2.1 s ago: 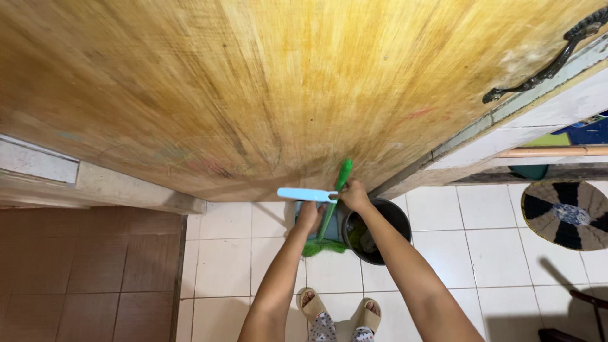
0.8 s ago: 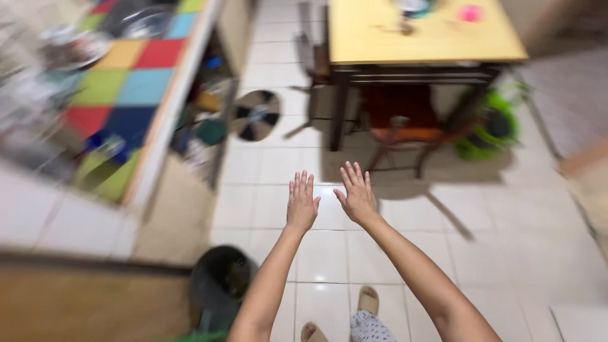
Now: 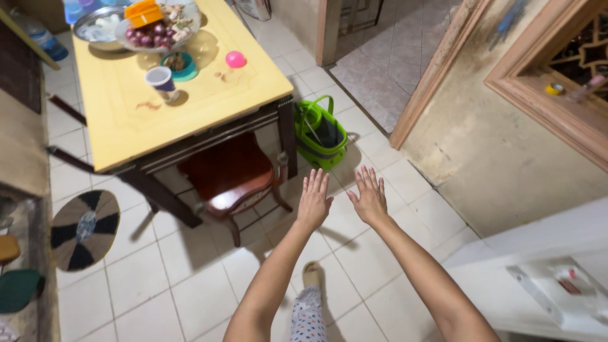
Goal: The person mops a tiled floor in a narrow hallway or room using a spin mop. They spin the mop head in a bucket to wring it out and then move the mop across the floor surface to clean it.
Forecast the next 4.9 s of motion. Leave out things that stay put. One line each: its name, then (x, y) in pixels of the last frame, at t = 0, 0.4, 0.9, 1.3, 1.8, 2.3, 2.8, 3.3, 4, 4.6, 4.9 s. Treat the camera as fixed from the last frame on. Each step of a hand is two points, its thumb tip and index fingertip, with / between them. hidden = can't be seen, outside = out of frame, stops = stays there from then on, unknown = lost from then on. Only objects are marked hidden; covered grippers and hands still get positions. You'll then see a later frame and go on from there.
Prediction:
spin mop with metal pole and grey head: (275, 71) (275, 71) (275, 71) (275, 71) (285, 77) (284, 73) (308, 72) (303, 66) (284, 59) (307, 58) (299, 44)
left hand: (332, 199)/(326, 174) (324, 138)/(317, 119) (319, 114)/(310, 102) (323, 117)/(313, 112) (332, 132)/(332, 128) (333, 115)/(326, 112) (324, 93)/(307, 91) (319, 86)/(311, 90) (308, 77)/(297, 77) (319, 60)/(311, 62) (322, 75)/(315, 81)
right hand: (348, 193)/(357, 172) (342, 134)/(348, 117) (333, 107)/(335, 96) (330, 107)/(328, 102) (308, 101)/(303, 96) (289, 90)/(286, 86) (305, 84)/(313, 84) (299, 55)/(310, 56) (288, 24)/(300, 25) (322, 50)/(319, 55) (307, 41)/(310, 39)

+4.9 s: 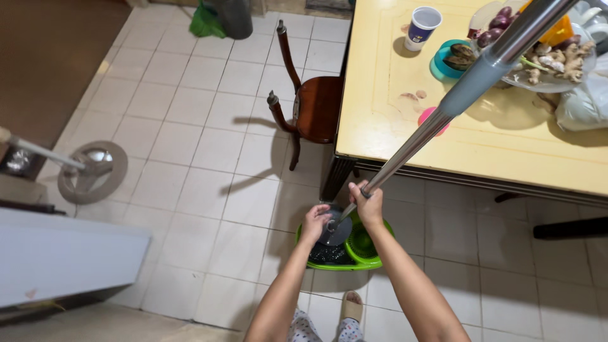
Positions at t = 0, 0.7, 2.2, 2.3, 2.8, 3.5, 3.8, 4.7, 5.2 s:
spin mop with metal pole and grey head: (367, 191) (417, 187) (338, 211) (336, 217) (345, 207) (343, 210) (359, 224) (353, 240) (363, 242)
left hand: (330, 216)/(330, 205) (351, 250)/(343, 224) (351, 210)/(344, 209) (353, 208)/(348, 209) (364, 191)/(354, 177) (360, 186)/(358, 184) (371, 200)/(369, 189) (359, 213)/(352, 204) (374, 208)/(368, 195)
right hand: (350, 184)/(355, 195) (395, 187)/(406, 199) (332, 220)/(327, 207) (340, 202)/(330, 189) (328, 185)/(341, 185) (329, 183)/(343, 187) (348, 200)/(358, 204) (339, 218)/(348, 223) (348, 215)/(362, 219)

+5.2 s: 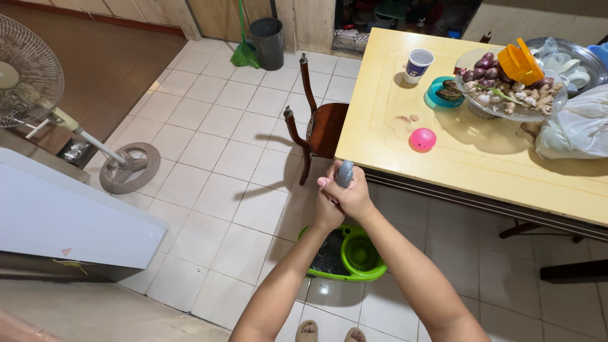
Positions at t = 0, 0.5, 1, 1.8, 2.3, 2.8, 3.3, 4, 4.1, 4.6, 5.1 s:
spin mop with metal pole and grey head: (335, 209) (336, 222) (346, 240) (355, 230) (357, 212) (388, 207) (418, 213) (428, 224) (425, 224) (410, 225) (453, 224)
left hand: (351, 188)/(347, 178) (347, 208)/(344, 203) (354, 227)/(353, 227) (368, 238)/(367, 219) (351, 231)/(348, 220) (389, 217)/(383, 203) (420, 224)/(416, 209) (450, 206)/(452, 197) (446, 209)/(448, 200) (428, 218)/(427, 197) (496, 181)/(496, 172)
right hand: (322, 180)/(333, 185) (323, 199)/(332, 203) (337, 222)/(345, 228) (342, 243)/(342, 229) (353, 221)/(352, 215) (395, 191)/(393, 180) (427, 196)/(424, 186) (428, 189)/(437, 199) (424, 193)/(431, 202) (404, 205)/(409, 210) (479, 151)/(487, 165)

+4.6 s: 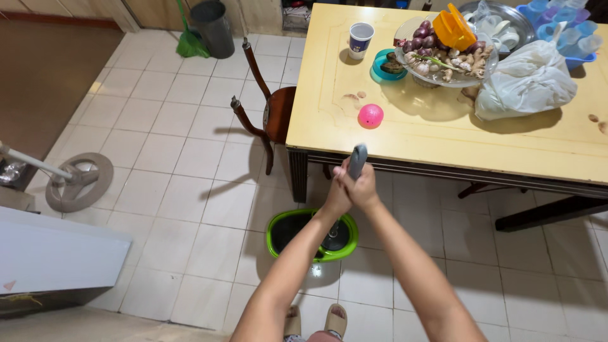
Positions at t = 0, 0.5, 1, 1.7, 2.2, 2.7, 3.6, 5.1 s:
spin mop with metal pole and grey head: (346, 195) (368, 187) (354, 208) (350, 214) (364, 193) (360, 205) (335, 199) (163, 88)
left hand: (363, 186)/(360, 166) (404, 141)/(405, 133) (372, 192)/(373, 182) (367, 192)/(366, 179) (396, 152)/(395, 144) (381, 185)/(381, 167) (349, 196)/(342, 203) (198, 139)/(182, 128)
right hand: (336, 176)/(342, 180) (374, 112)/(384, 125) (345, 183)/(354, 190) (341, 191)/(351, 194) (371, 125)/(378, 138) (357, 169)/(365, 178) (350, 200)/(352, 190) (135, 77)/(142, 83)

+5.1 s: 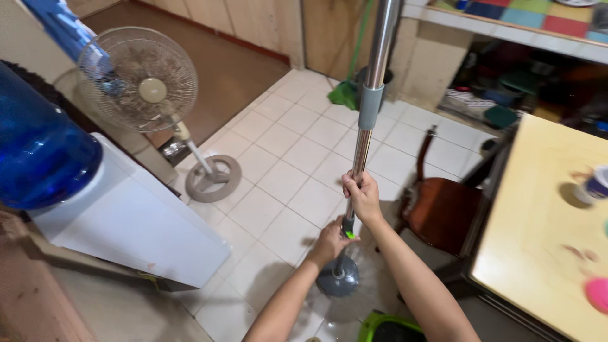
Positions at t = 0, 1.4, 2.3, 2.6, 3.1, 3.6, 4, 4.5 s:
spin mop with metal pole and grey head: (356, 185) (230, 13) outside outside outside outside outside outside
left hand: (359, 239)/(346, 220) (237, 23)/(233, 17) outside outside outside outside outside outside
right hand: (345, 176)/(348, 182) (224, 6)/(224, 5) outside outside outside outside outside outside

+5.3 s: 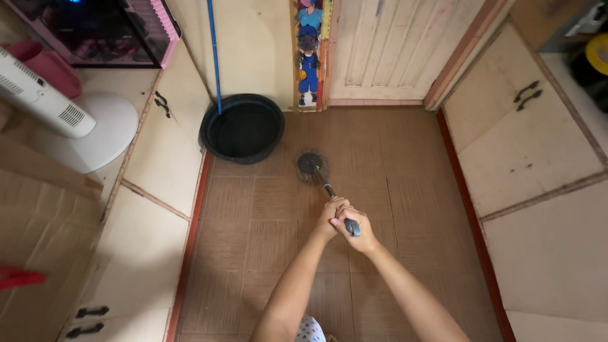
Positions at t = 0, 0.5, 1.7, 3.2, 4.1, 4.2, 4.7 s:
spin mop with metal pole and grey head: (333, 197) (306, 146) (309, 137) (321, 169) (355, 171) stops
left hand: (350, 210)/(345, 210) (321, 170)/(320, 169) (325, 160)/(322, 166) (332, 207)/(330, 207) (367, 201)/(366, 203) (375, 199)/(371, 199) (365, 208)/(363, 204)
right hand: (331, 221)/(340, 224) (304, 174)/(313, 173) (300, 147)/(309, 155) (305, 206)/(315, 211) (341, 181)/(347, 189) (359, 172)/(362, 184) (340, 191)/(349, 198)

